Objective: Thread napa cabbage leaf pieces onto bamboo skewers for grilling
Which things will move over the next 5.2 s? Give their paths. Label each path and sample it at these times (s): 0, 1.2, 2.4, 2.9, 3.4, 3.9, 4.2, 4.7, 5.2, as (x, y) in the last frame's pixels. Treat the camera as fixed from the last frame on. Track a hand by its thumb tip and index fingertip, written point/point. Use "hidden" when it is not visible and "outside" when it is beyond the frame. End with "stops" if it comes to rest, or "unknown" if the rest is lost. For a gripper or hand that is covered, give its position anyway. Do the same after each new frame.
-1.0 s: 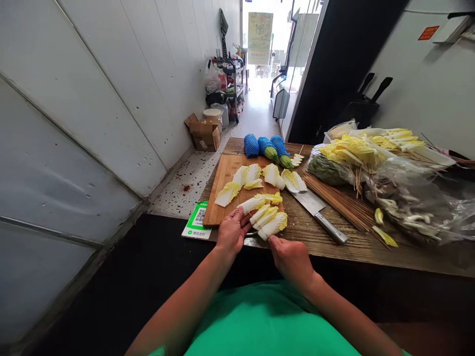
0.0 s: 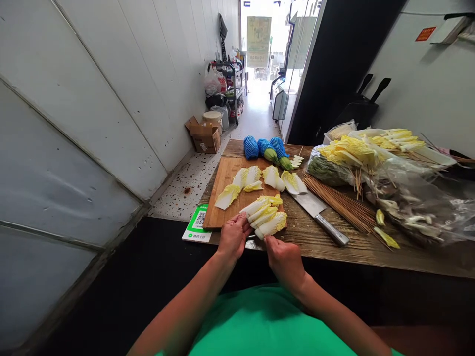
bamboo skewer loaded with cabbage leaves: (264, 217) (249, 198) (251, 202) (252, 203) (251, 205) (250, 206) (250, 204) stops
left hand: (246, 212)/(252, 209) (247, 209)/(250, 206) (244, 200)/(245, 196) (242, 199)/(245, 195) (232, 195)/(235, 194) (235, 196)/(237, 195) (236, 195)/(238, 194) (247, 207)/(251, 206) (245, 202)/(248, 199)
right hand: (268, 241)/(266, 247) (263, 241)/(255, 239) (262, 240)/(254, 235) (262, 241)/(255, 237) (264, 245)/(256, 238) (263, 244)/(255, 236) (263, 242)/(255, 237) (260, 236)/(253, 231) (261, 237)/(253, 233)

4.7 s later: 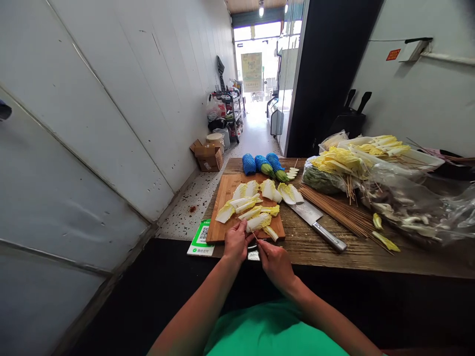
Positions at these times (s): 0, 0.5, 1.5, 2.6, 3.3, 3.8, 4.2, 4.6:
bamboo skewer loaded with cabbage leaves: (251, 214) (250, 213) (251, 202) (266, 225) (253, 218) (255, 217) (256, 217) (245, 203)
left hand: (246, 219)/(250, 217) (244, 214)/(247, 211) (246, 215)/(254, 219) (258, 202)/(260, 198) (242, 211)/(244, 210) (245, 212)/(246, 210) (243, 210)/(244, 208) (241, 209)/(239, 202)
right hand: (260, 246)/(253, 242) (260, 247)/(253, 244) (267, 239)/(260, 234) (304, 248)/(296, 255) (275, 254)/(268, 248) (276, 253)/(268, 246) (275, 252)/(268, 245) (271, 246)/(264, 240)

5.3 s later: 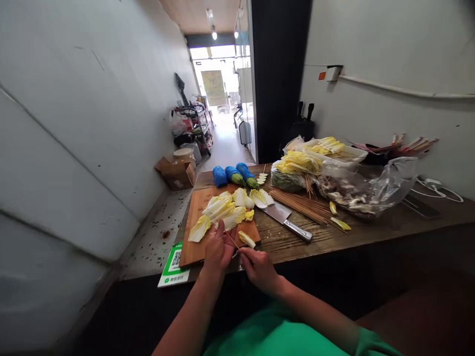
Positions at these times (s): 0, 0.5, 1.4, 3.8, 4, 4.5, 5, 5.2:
bamboo skewer loaded with cabbage leaves: (224, 211) (222, 224) (227, 222) (300, 161) stops
left hand: (223, 220)/(222, 212) (209, 221)/(214, 218) (218, 223)/(220, 221) (226, 229)/(225, 225) (227, 232)/(228, 228) (228, 235)/(229, 231) (230, 238)/(232, 232) (230, 240)/(233, 234)
right hand: (242, 258)/(235, 255) (241, 263)/(233, 257) (242, 261)/(236, 258) (319, 156)/(324, 151) (322, 158)/(327, 160) (302, 206)/(302, 209) (293, 207)/(296, 202) (294, 206)/(296, 202)

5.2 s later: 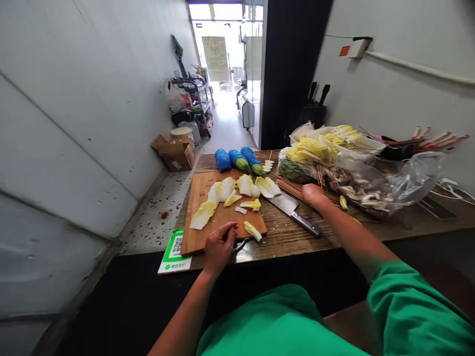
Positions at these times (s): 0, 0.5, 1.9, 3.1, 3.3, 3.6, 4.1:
thin bamboo skewer: hidden hidden (286, 231) (276, 196) (267, 193) (270, 193) (271, 220)
small yellow cabbage leaf: (232, 199) (232, 199) (232, 199) (249, 201) (251, 201) (253, 205) (248, 204)
left hand: (234, 230)/(237, 223) (235, 231)/(238, 226) (212, 219)/(207, 215) (249, 198)/(248, 198) (251, 205)/(252, 200) (247, 204)/(243, 200) (244, 197)/(241, 196)
right hand: (300, 197)/(303, 192) (305, 195)/(304, 198) (287, 234)/(280, 229) (272, 219)/(271, 209) (258, 205)/(260, 206) (262, 200)/(265, 203) (259, 203)/(258, 204)

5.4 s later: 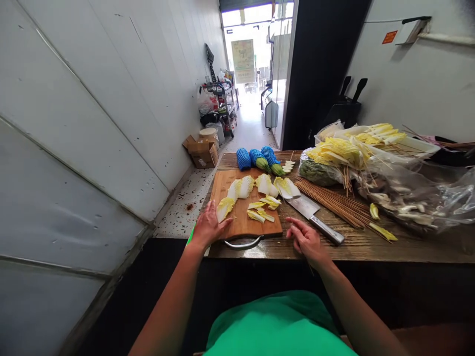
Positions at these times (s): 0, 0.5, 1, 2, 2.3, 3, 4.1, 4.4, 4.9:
thin bamboo skewer: (303, 252) (266, 238) (253, 237) (249, 241) (248, 240) (246, 239) (241, 234) (238, 231) (258, 216)
large napa cabbage leaf: (224, 209) (220, 208) (241, 220) (240, 218) (241, 218) (239, 218) (237, 217) (236, 217) (275, 214)
left hand: (228, 218)/(218, 202) (216, 217)/(218, 212) (231, 221)/(236, 221) (231, 223)/(237, 223) (233, 223)/(237, 223) (233, 223)/(237, 223) (231, 222)/(235, 223) (232, 222)/(236, 224) (240, 217)/(238, 212)
right hand: (290, 225)/(285, 220) (272, 245)/(262, 232) (267, 264)/(255, 241) (271, 267)/(256, 246) (272, 268)/(255, 246) (266, 267)/(252, 244) (258, 259)/(246, 238) (252, 249)/(242, 232) (275, 239)/(268, 231)

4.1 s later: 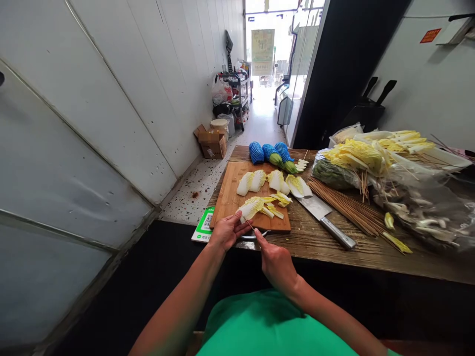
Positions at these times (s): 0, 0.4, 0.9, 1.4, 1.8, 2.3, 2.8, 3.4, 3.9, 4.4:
thin bamboo skewer: (251, 225) (247, 222) (270, 209) (283, 217) (251, 218) stops
large napa cabbage leaf: (251, 208) (250, 208) (286, 210) (295, 218) (266, 219) stops
narrow pale cabbage piece: (267, 213) (267, 213) (267, 213) (267, 213) (245, 200) (248, 199) (248, 202) stops
left hand: (242, 213)/(245, 214) (243, 212)/(246, 214) (253, 209)/(250, 203) (266, 197)/(266, 198) (237, 201)/(238, 206) (239, 202)/(242, 203) (239, 204)/(242, 206) stops
right hand: (266, 252)/(255, 230) (260, 241)/(251, 223) (285, 234)/(278, 225) (297, 240)/(289, 232) (269, 242)/(262, 234) (269, 243)/(261, 232) (268, 244)/(261, 232) (270, 245)/(262, 237) stops

